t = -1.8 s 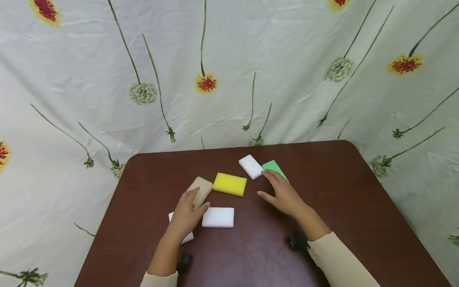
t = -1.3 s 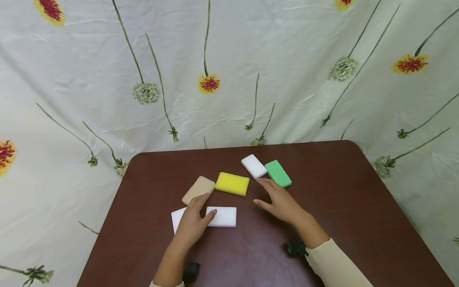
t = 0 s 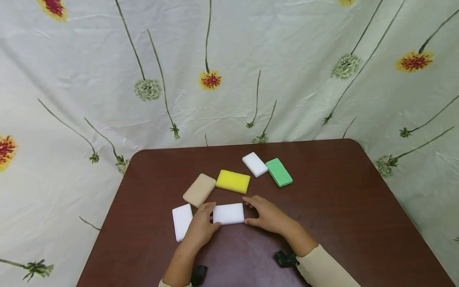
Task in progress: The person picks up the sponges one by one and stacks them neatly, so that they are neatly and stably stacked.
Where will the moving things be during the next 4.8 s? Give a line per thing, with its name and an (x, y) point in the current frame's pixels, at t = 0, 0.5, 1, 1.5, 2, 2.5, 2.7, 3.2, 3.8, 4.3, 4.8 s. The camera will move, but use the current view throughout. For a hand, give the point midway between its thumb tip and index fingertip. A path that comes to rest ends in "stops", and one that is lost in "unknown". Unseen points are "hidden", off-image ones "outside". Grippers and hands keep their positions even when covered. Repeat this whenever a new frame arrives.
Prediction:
white sponge: (229, 214) (232, 211) (235, 207) stops
left hand: (209, 212) (214, 210) (215, 207) stops
right hand: (235, 209) (236, 210) (239, 205) (240, 205) (241, 204) (242, 201) (244, 198) (241, 191) (239, 185) stops

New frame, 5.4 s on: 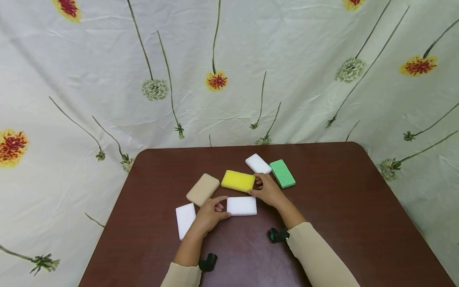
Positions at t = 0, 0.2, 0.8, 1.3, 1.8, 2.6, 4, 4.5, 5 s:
yellow sponge: (238, 181) (240, 181) (243, 182) (242, 187) (241, 194) (241, 201) stops
right hand: (242, 183) (243, 182) (247, 183) (247, 188) (246, 195) (245, 201) stops

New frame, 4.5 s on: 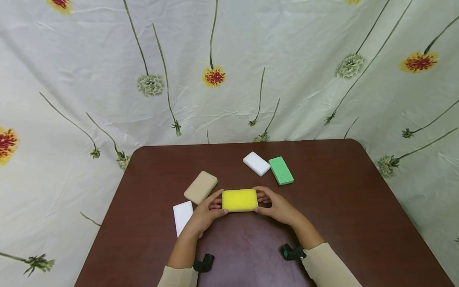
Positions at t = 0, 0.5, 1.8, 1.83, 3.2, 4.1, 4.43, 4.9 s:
right hand: (245, 198) (245, 197) (271, 174) (272, 174) (276, 178) stops

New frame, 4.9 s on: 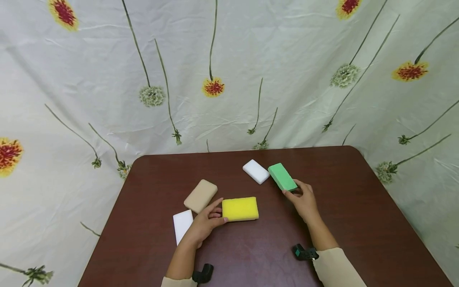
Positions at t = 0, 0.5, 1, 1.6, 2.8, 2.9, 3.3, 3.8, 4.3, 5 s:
green sponge: (283, 178) (268, 184) (258, 192) (246, 202) (240, 206) stops
right hand: (278, 184) (270, 189) (261, 196) (250, 202) (245, 204) (244, 203) (245, 203) (245, 202) (246, 200) (260, 183)

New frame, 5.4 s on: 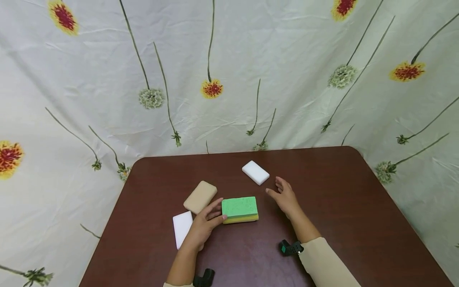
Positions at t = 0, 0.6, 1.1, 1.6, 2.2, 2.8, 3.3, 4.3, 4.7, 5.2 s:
white sponge: (255, 172) (255, 172) (255, 172) (255, 172) (255, 174) (256, 176) (256, 175) (245, 194) (240, 202) (240, 205)
right hand: (263, 182) (260, 177) (258, 177) (254, 178) (255, 179) (257, 180) (257, 180) (248, 195) (243, 200) (242, 202)

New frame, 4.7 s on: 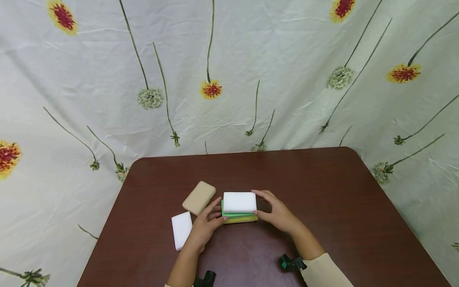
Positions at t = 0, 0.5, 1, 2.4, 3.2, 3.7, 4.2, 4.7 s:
left hand: (215, 206) (216, 206) (216, 206) (215, 207) (194, 207) (181, 212) (168, 220) (172, 223)

